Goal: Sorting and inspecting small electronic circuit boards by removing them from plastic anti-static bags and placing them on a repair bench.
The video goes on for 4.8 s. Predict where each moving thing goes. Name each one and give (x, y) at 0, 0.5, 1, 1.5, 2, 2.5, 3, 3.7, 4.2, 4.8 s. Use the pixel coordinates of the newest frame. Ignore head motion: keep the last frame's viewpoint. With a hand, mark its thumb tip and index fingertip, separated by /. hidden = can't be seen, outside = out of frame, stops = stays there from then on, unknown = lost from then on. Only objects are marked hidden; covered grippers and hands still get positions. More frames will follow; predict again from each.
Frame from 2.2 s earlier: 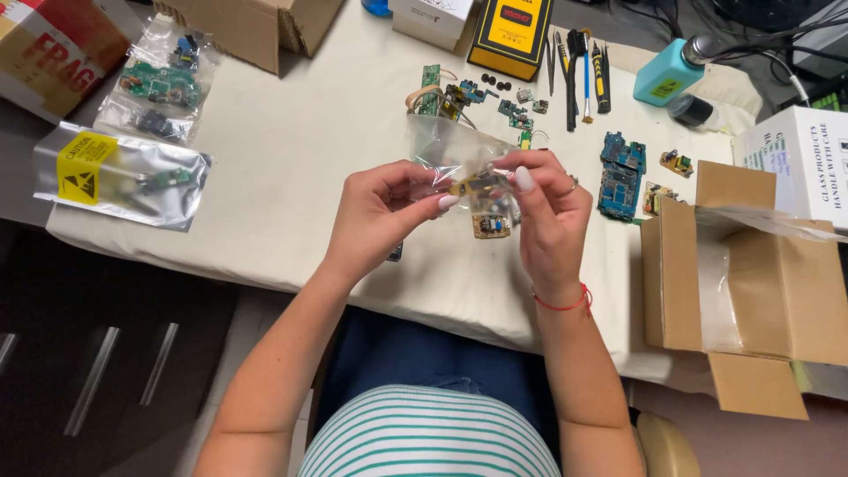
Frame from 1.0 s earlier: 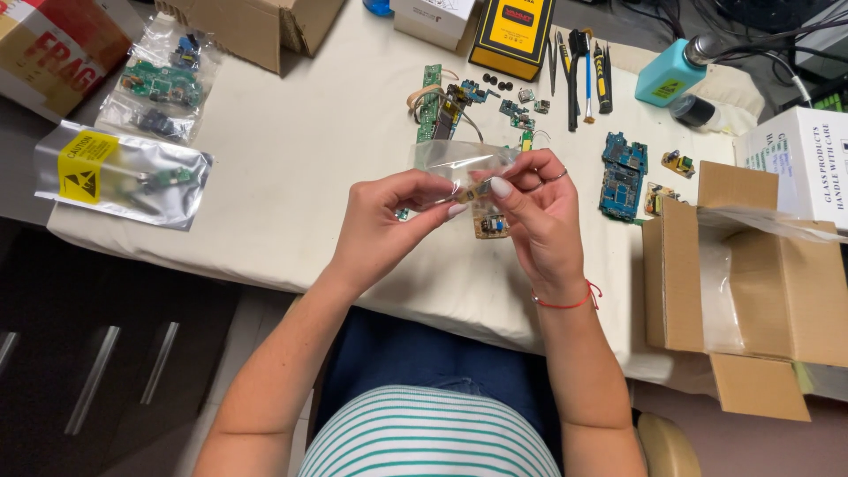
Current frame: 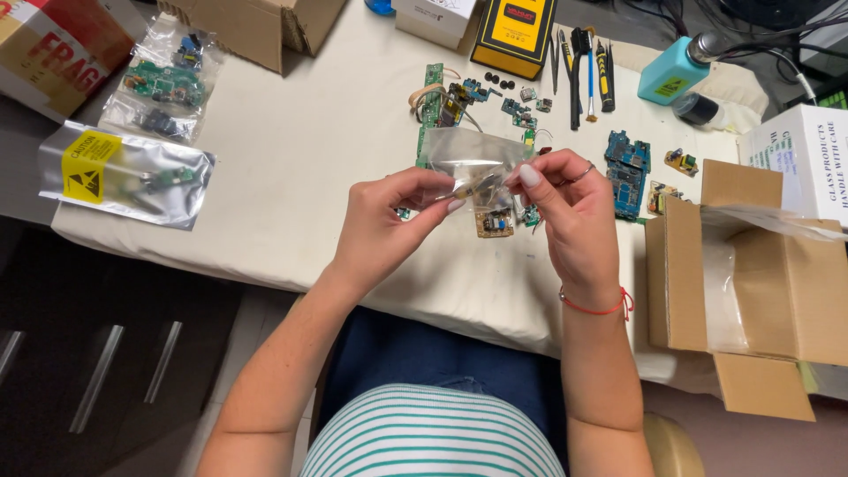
clear bag with narrow yellow circuit board: (477, 172) (471, 168) (475, 174) (473, 185) (470, 197) (475, 186) (482, 193) (473, 199) (470, 203) (461, 201)
left hand: (453, 203)/(454, 182) (454, 200)/(453, 177) (455, 207)/(455, 187) (455, 211)/(456, 186) (445, 181)/(460, 169) (450, 205)/(455, 186) (443, 189)/(440, 181) (433, 187)/(427, 183) (463, 227)/(439, 146) (454, 214)/(443, 173)
right hand: (522, 171)/(524, 175) (503, 183)/(515, 175) (523, 191)/(520, 190) (524, 181)/(511, 183) (506, 185)/(512, 176) (497, 192)/(502, 189) (509, 191)/(515, 187) (522, 191)/(516, 192) (526, 191)/(531, 190) (555, 210)/(505, 185)

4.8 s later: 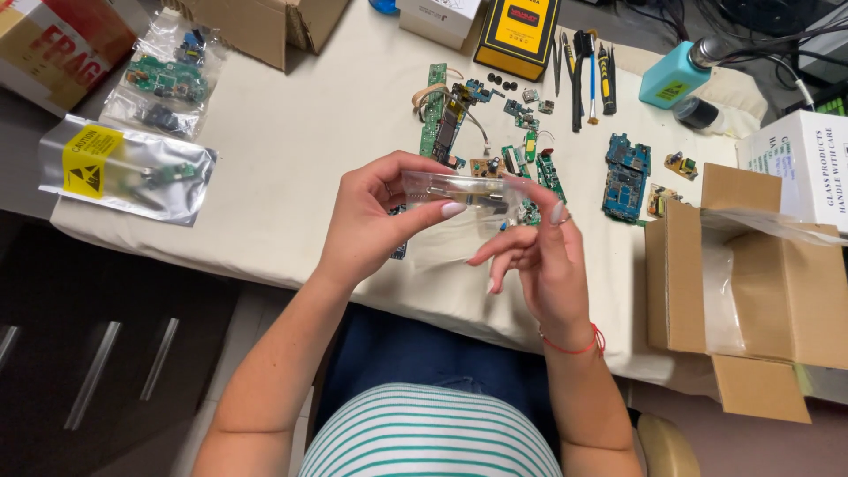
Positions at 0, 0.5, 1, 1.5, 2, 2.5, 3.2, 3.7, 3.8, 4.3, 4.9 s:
clear bag with narrow yellow circuit board: (466, 199) (493, 192) (487, 196) (481, 215) (479, 197) (507, 178) (512, 184) (512, 188) (507, 188) (506, 187) (488, 193)
left hand: (459, 211)/(449, 170) (468, 231)/(464, 175) (475, 230)/(454, 200) (466, 226)/(458, 199) (470, 222)/(471, 154) (471, 253)/(495, 182) (460, 243)/(458, 163) (461, 238)/(469, 190) (461, 237)/(455, 210) (461, 233)/(462, 189) (459, 233)/(462, 205)
right hand: (561, 208)/(510, 184) (541, 254)/(500, 219) (514, 224)/(515, 214) (505, 230)/(516, 218) (526, 219)/(541, 178) (570, 187)/(579, 125) (572, 141)/(573, 150) (570, 160)/(583, 165) (575, 158)/(587, 161) (566, 163)/(578, 166) (540, 166)/(550, 163)

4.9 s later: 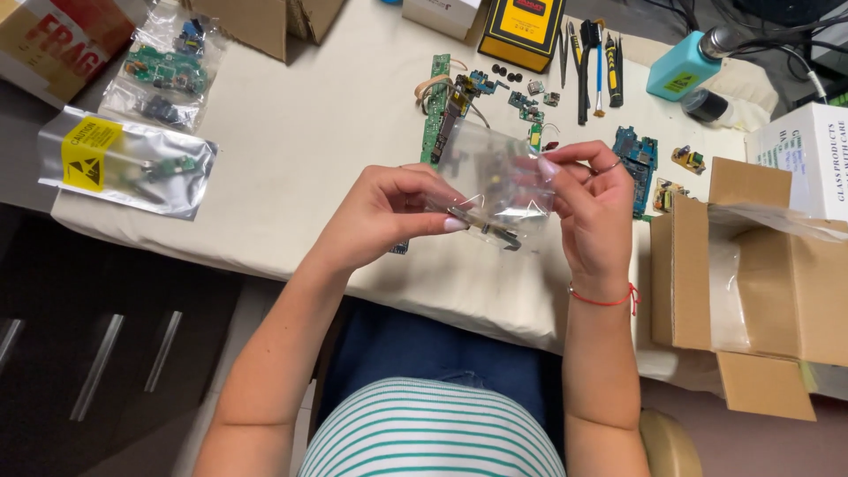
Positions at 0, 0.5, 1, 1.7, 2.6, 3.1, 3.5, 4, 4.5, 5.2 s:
clear bag with narrow yellow circuit board: (493, 188) (499, 186) (491, 202) (485, 203) (472, 188) (474, 185) (472, 189) (336, 100) (212, 83) (220, 111)
left hand: (463, 229)/(466, 200) (465, 236)/(470, 203) (456, 231)/(454, 201) (458, 203)/(451, 175) (454, 182)/(434, 158) (452, 185)/(433, 158) (453, 189)/(435, 160) (338, 106)/(333, 94) (206, 84)/(195, 71) (217, 121)/(225, 119)
right hand: (546, 161)/(556, 158) (541, 194)/(551, 198) (508, 224)/(521, 188) (516, 199)/(513, 193) (495, 214)/(508, 208) (509, 213)/(510, 202) (520, 198)/(523, 201) (412, 89)/(424, 104) (272, 100)/(289, 78) (268, 128)/(269, 107)

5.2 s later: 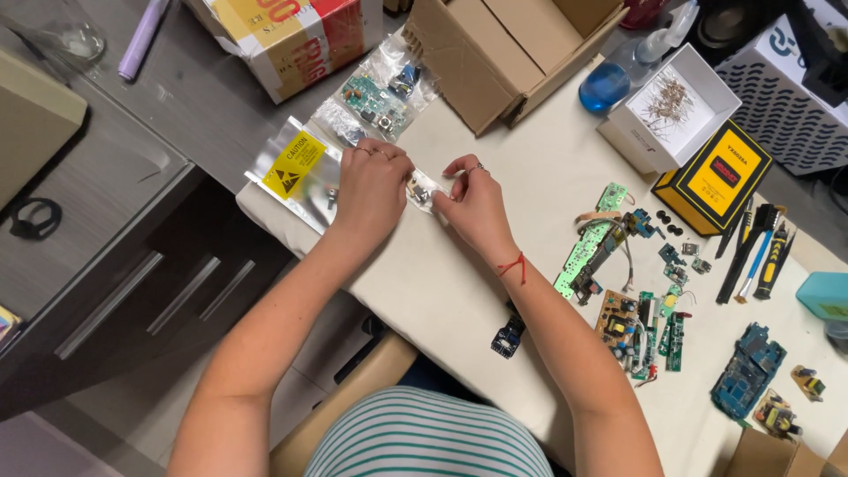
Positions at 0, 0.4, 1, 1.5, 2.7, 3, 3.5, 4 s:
clear bag with narrow yellow circuit board: (421, 191) (430, 200) (471, 226) stops
left hand: (400, 174)/(408, 175) (403, 199)/(420, 190) (544, 340)/(566, 342) outside outside outside outside outside
right hand: (440, 198)/(448, 177) (510, 218)/(511, 210) (651, 444)/(659, 441) outside outside outside outside outside

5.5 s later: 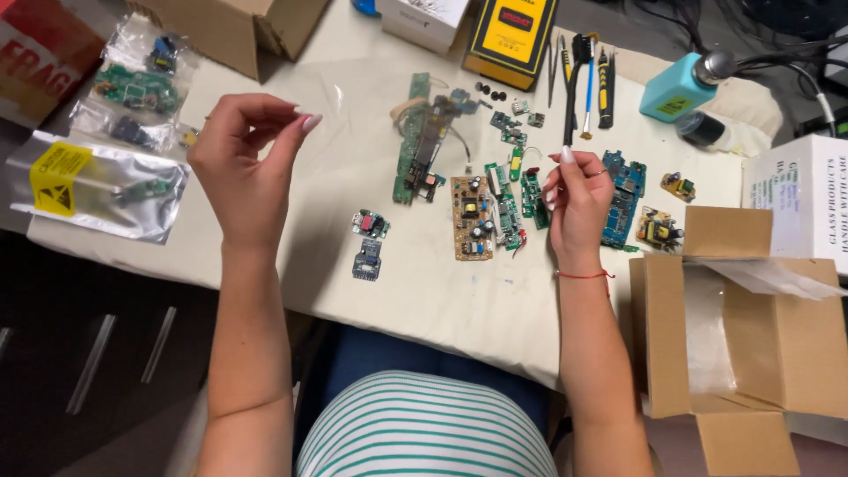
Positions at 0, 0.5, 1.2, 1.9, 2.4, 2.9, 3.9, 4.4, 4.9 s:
clear plastic bag: (378, 113) (257, 73) (338, 125) (348, 156) (343, 169) (341, 169) (340, 168) (350, 177) (410, 192)
small green circuit board with red component: (370, 224) (370, 224) (375, 225) (414, 183) (383, 221) (384, 223) (396, 204) hidden hidden
left hand: (310, 109)/(288, 107) (228, 155)/(255, 125) (359, 176)/(360, 151) (376, 209)/(391, 176) (375, 238)/(398, 196) (357, 231)/(389, 196) (352, 233)/(392, 200) (338, 226)/(384, 188) (397, 245)/(392, 186)
right hand: (565, 152)/(558, 157) (418, 230)/(418, 230) (363, 248)/(369, 215) (406, 216)/(407, 167) (395, 231)/(381, 216) (402, 232)/(385, 221) (413, 236)/(390, 230) (407, 226)/(401, 224) (426, 194)/(428, 188)

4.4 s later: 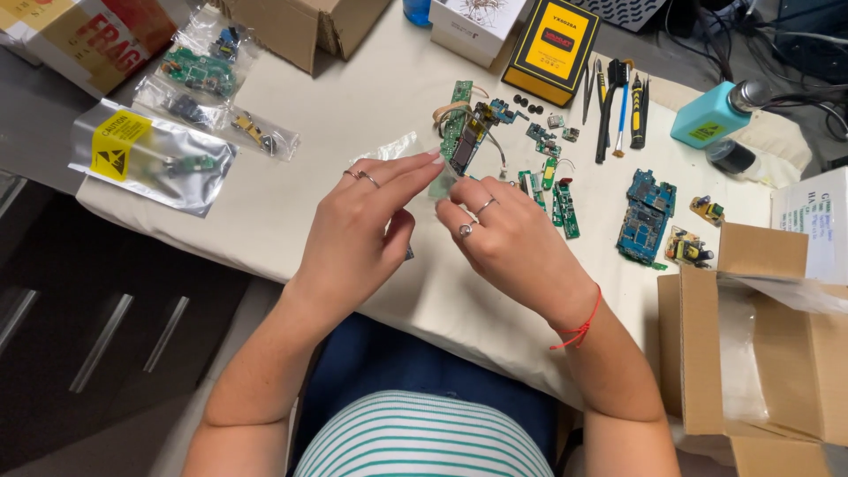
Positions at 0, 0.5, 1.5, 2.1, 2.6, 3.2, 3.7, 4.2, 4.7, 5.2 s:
clear plastic bag: (408, 159) (463, 179) (454, 130) (470, 144) (465, 154) (472, 152) (479, 156) (495, 154) (493, 165) (506, 162)
small green circuit board with red component: hidden hidden (431, 191) (450, 177) (436, 182) (437, 179) (442, 192) (431, 215) (458, 215) (463, 209)
left hand: (393, 204)/(445, 168) (441, 233)/(440, 178) (423, 151)/(447, 149) (452, 208)/(451, 157) (423, 159)/(429, 148) (401, 154)/(410, 155) (413, 173)/(410, 184) (426, 192)/(437, 198) (446, 186)/(456, 187) (445, 188)/(452, 196)
right hand: (454, 214)/(449, 211) (484, 178)/(488, 170) (456, 193)/(455, 182) (486, 162)/(491, 150) (485, 171)/(481, 172) (493, 169)/(501, 169) (512, 182)/(518, 181) (546, 188)/(500, 164) (563, 165)/(545, 132) (579, 159)/(558, 153)

